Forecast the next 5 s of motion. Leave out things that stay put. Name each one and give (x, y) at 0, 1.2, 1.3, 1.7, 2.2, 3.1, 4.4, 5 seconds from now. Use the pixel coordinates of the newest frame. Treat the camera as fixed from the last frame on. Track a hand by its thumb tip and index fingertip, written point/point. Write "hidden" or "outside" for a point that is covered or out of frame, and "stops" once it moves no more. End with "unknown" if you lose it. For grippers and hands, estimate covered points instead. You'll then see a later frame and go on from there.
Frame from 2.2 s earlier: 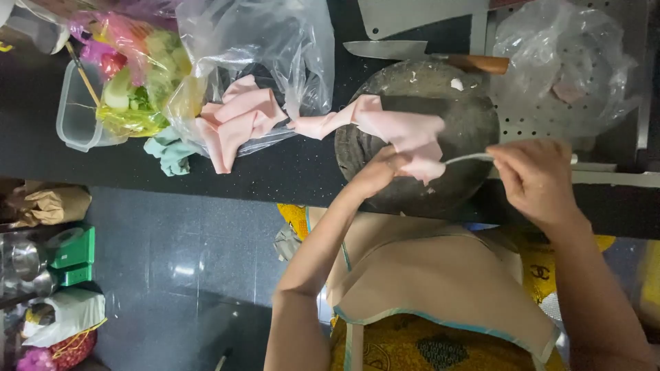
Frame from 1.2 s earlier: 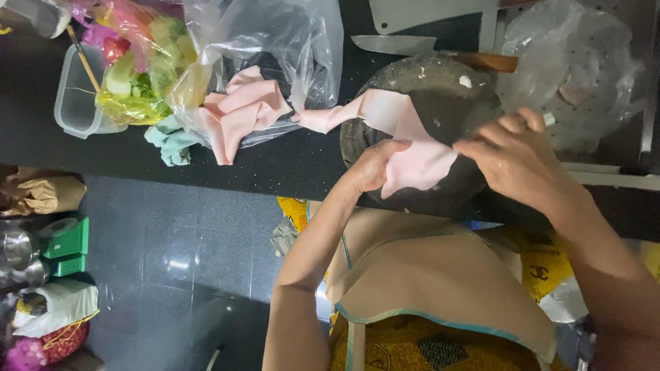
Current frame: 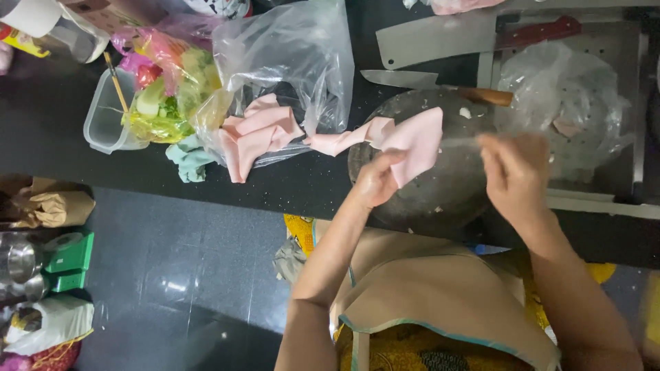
slim metal razor with pale handle: (472, 142) (449, 141) (436, 168) (447, 152) (454, 132) (445, 122) (429, 151) (454, 114)
left hand: (402, 153)/(411, 154) (446, 195)/(445, 170) (447, 199)/(447, 175) (427, 195)/(423, 165) (410, 178)/(422, 150) (406, 166)/(418, 151) (329, 124)/(431, 128) (354, 135)/(434, 129)
right hand: (487, 149)/(478, 141) (457, 152)/(457, 143) (443, 174)/(442, 163) (458, 165)/(459, 154) (463, 141)/(462, 133) (455, 127)/(451, 120) (430, 163)/(427, 158) (475, 104)/(460, 107)

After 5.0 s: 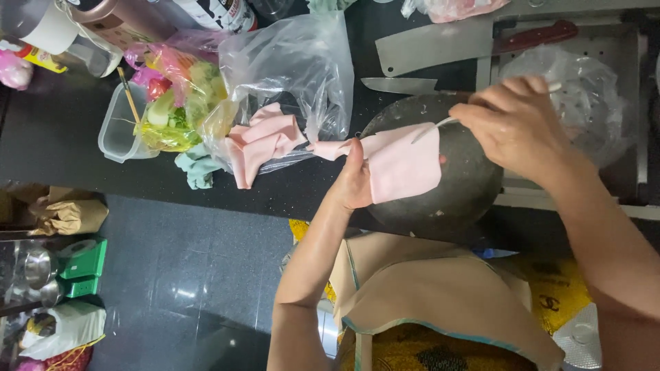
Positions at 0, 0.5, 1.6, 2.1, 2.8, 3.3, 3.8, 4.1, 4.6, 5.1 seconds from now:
long pink pork skin strip: (400, 160) (386, 132) (391, 142) (425, 158) (411, 145) (399, 137) (386, 132) (382, 133) (390, 157) (383, 152)
slim metal razor with pale handle: (450, 121) (435, 144) (455, 153) (490, 165) (450, 123) (430, 148) (444, 139) (425, 156) (451, 135) (448, 143)
left hand: (351, 142)/(431, 135) (320, 129)/(400, 99) (340, 131)/(409, 106) (385, 152)/(454, 145) (349, 145)/(418, 110) (319, 130)/(415, 102) (303, 136)/(392, 88) (294, 138)/(381, 84) (301, 128)/(399, 91) (305, 129)/(400, 88)
right hand: (470, 110)/(455, 113) (438, 147)/(435, 144) (468, 160)/(459, 153) (476, 184)/(476, 168) (464, 126)/(461, 117) (439, 157)/(429, 150) (457, 141)/(450, 137) (440, 158)/(433, 148) (471, 137)/(453, 126) (473, 132)/(454, 136)

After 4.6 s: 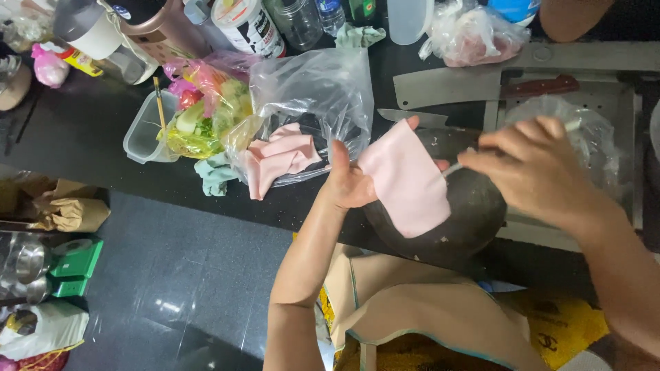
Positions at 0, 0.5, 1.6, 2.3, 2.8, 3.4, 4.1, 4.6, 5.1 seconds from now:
long pink pork skin strip: (406, 178) (401, 173) (408, 149) (437, 193) (428, 178) (424, 179) (428, 177) (433, 190) (437, 196)
slim metal razor with pale handle: (462, 165) (459, 172) (435, 187) (490, 201) (451, 193) (443, 181) (481, 169) (479, 177) (478, 208)
left hand: (330, 144)/(418, 121) (335, 145)/(420, 118) (338, 122)/(399, 82) (373, 143)/(430, 129) (363, 141)/(438, 120) (355, 147)/(434, 117) (360, 131)/(434, 108) (390, 141)/(442, 148) (431, 163)/(464, 166)
right hand: (480, 169)/(464, 157) (482, 164)/(465, 166) (444, 191)/(439, 188) (486, 214)/(491, 197) (466, 200)/(460, 191) (451, 191)/(441, 187) (497, 171)/(492, 164) (448, 197)/(448, 185) (468, 221)/(469, 196)

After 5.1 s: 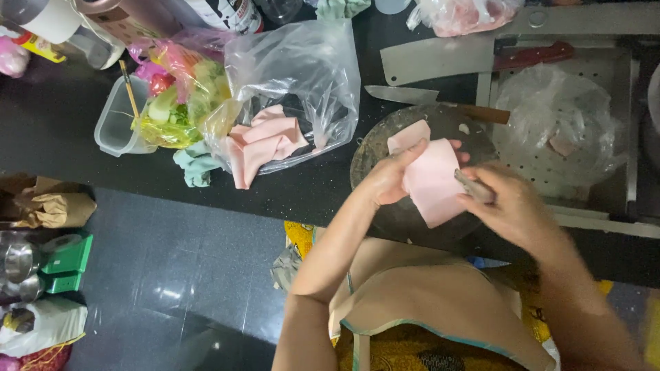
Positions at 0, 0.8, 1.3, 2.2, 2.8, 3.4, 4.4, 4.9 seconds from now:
long pink pork skin strip: (431, 177) (424, 174) (424, 162) (436, 153) (441, 158) (433, 154) (425, 141) (426, 151)
slim metal razor with pale handle: (473, 188) (465, 145) (473, 150) (483, 137) (481, 135) (478, 132) (435, 172) (463, 121)
left hand: (424, 143)/(459, 145) (432, 136)/(441, 144) (429, 120)/(437, 129) (404, 117)/(465, 100) (416, 119)/(477, 106) (395, 112)/(464, 96) (380, 105)/(443, 75) (374, 110)/(449, 83)
right hand: (463, 202)/(464, 176) (496, 126)/(473, 136) (489, 142)/(482, 146) (502, 141)/(495, 136) (501, 133)/(494, 125) (493, 141)/(477, 130) (453, 177)/(446, 171) (473, 123)/(467, 119)

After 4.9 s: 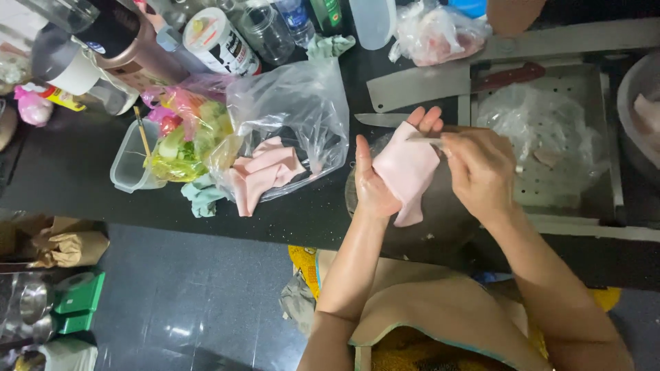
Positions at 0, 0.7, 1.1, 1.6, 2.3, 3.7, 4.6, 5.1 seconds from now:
long pink pork skin strip: (406, 170) (397, 171) (399, 172) (407, 171) (410, 179) (405, 181) (414, 182) (407, 176)
slim metal razor with pale handle: (435, 141) (436, 172) (434, 155) (466, 164) (488, 158) (428, 174) (461, 181) (431, 174)
left hand: (356, 137)/(420, 109) (345, 136)/(411, 110) (343, 140)/(413, 114) (361, 140)/(426, 114) (371, 142)/(412, 118) (336, 144)/(406, 112) (362, 143)/(414, 119) (349, 145)/(414, 120)
right hand: (444, 142)/(438, 139) (451, 170)/(441, 168) (442, 158)/(435, 153) (425, 173)/(443, 139) (501, 176)/(495, 164) (427, 184)/(425, 178) (474, 188)/(472, 179) (442, 182)/(433, 180)

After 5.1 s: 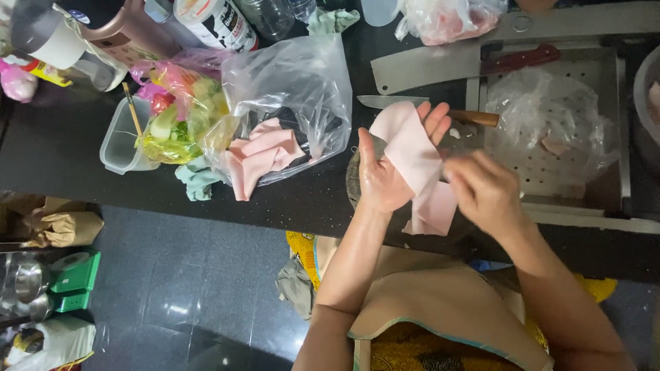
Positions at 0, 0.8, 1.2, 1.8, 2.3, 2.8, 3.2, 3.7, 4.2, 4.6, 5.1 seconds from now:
long pink pork skin strip: (417, 163) (419, 163) (422, 169) (417, 167) (427, 171) (419, 162) (420, 162) (427, 169) (420, 171) (415, 171) (422, 177)
slim metal razor with pale handle: (441, 162) (433, 205) (441, 158) (438, 166) (447, 123) (421, 175) (429, 192) (454, 133) (432, 175) (423, 184) (455, 183)
left hand: (357, 129)/(428, 103) (388, 133)/(426, 108) (365, 133)/(436, 109) (356, 131)/(435, 106) (372, 135)/(448, 107) (356, 130)/(436, 102) (362, 130)/(431, 102) (395, 131)/(426, 100) (388, 130)/(423, 100) (373, 125)/(417, 99) (367, 140)/(413, 122)
right hand: (452, 171)/(443, 169) (446, 207)/(440, 204) (452, 168)/(446, 164) (453, 174)/(445, 171) (466, 127)/(461, 129) (438, 177)/(429, 181) (440, 197)/(435, 195) (456, 144)/(456, 143) (445, 181)/(437, 176) (440, 190)/(431, 190) (465, 190)/(456, 182)

